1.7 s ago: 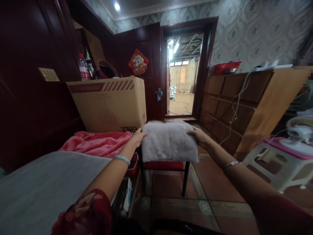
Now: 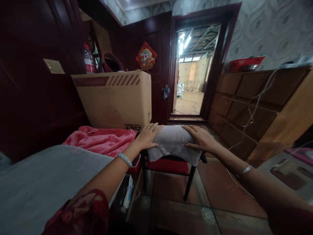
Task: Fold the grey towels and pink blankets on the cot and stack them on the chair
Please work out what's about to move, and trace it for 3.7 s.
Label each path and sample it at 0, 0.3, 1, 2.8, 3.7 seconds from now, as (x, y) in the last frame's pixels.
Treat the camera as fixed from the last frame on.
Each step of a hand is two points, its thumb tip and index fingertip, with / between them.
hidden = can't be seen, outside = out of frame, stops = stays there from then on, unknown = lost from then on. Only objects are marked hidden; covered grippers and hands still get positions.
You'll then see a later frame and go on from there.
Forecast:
folded grey towel: (173, 142) (172, 149) (123, 191) stops
large grey plush towel: (49, 180) (49, 180) (49, 180) outside outside
left hand: (158, 145)/(163, 126) (126, 170)/(130, 149) unknown
right hand: (184, 144)/(181, 126) (184, 145)/(180, 128) outside/(38, 232) (58, 159)/(68, 154) (67, 155)/(70, 150)

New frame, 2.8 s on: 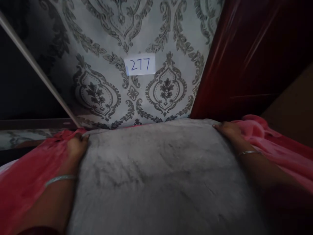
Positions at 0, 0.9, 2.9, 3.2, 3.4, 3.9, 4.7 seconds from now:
large grey plush towel: (156, 175) (163, 179) hidden hidden outside outside hidden
left hand: (87, 136)/(83, 137) (89, 139)/(83, 140) outside outside (50, 189)/(50, 194) (47, 184)/(53, 187) (59, 182)/(54, 172)
right hand: (213, 125)/(220, 126) (229, 129)/(230, 124) unknown

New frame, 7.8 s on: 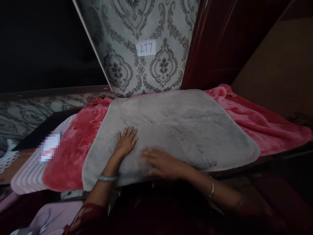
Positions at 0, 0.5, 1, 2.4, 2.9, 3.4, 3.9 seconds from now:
left hand: (135, 138)/(136, 130) (151, 131)/(153, 123) (151, 130)/(153, 122) (149, 128)/(151, 121) (149, 129)/(151, 121) (151, 122)/(150, 114) (164, 116)/(164, 110)
right hand: (147, 172)/(137, 158) (165, 177)/(157, 156) (176, 160)/(171, 143) (215, 124)/(220, 119) (190, 115)/(189, 108) (198, 100)/(201, 94) (196, 99)/(197, 96)

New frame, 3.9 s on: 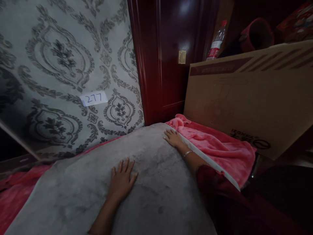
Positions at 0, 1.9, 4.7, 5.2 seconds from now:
large grey plush towel: (122, 180) (122, 180) (135, 205) (134, 202)
right hand: (164, 137)/(164, 132) (143, 159)/(140, 151) (198, 146)/(193, 144) (199, 146)/(197, 146)

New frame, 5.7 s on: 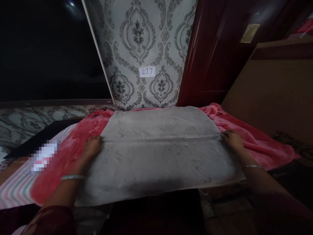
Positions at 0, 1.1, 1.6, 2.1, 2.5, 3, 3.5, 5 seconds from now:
left hand: (99, 143)/(103, 139) (113, 117)/(111, 119) (114, 113)/(111, 113) (124, 115)/(120, 111) (148, 133)/(149, 128) (136, 135)/(135, 133) (131, 136)/(132, 137) (134, 135)/(132, 137)
right hand: (223, 133)/(220, 134) (200, 116)/(203, 113) unknown

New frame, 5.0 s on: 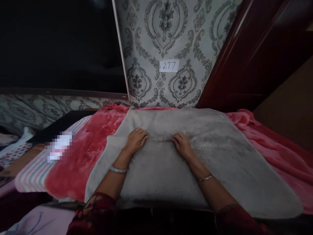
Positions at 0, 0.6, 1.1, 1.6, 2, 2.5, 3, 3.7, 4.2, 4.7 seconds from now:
large grey plush towel: (176, 144) (177, 143) (182, 143) (180, 143) (182, 144) (169, 142) (169, 140) (170, 141) (171, 141) (173, 142)
left hand: (149, 136)/(147, 138) (139, 136)/(139, 138) (116, 132)/(116, 134) (111, 128)/(112, 126) (118, 126)/(118, 125) (163, 137)/(164, 138) (163, 134)/(163, 136) stops
right hand: (172, 138)/(170, 139) (173, 139)/(171, 139) (172, 140)/(170, 140) (171, 139)/(169, 140) (170, 139)/(168, 140) (170, 137)/(168, 135) (222, 142)/(219, 137) (222, 138)/(217, 137) (219, 139)/(214, 137) (221, 141)/(219, 142)

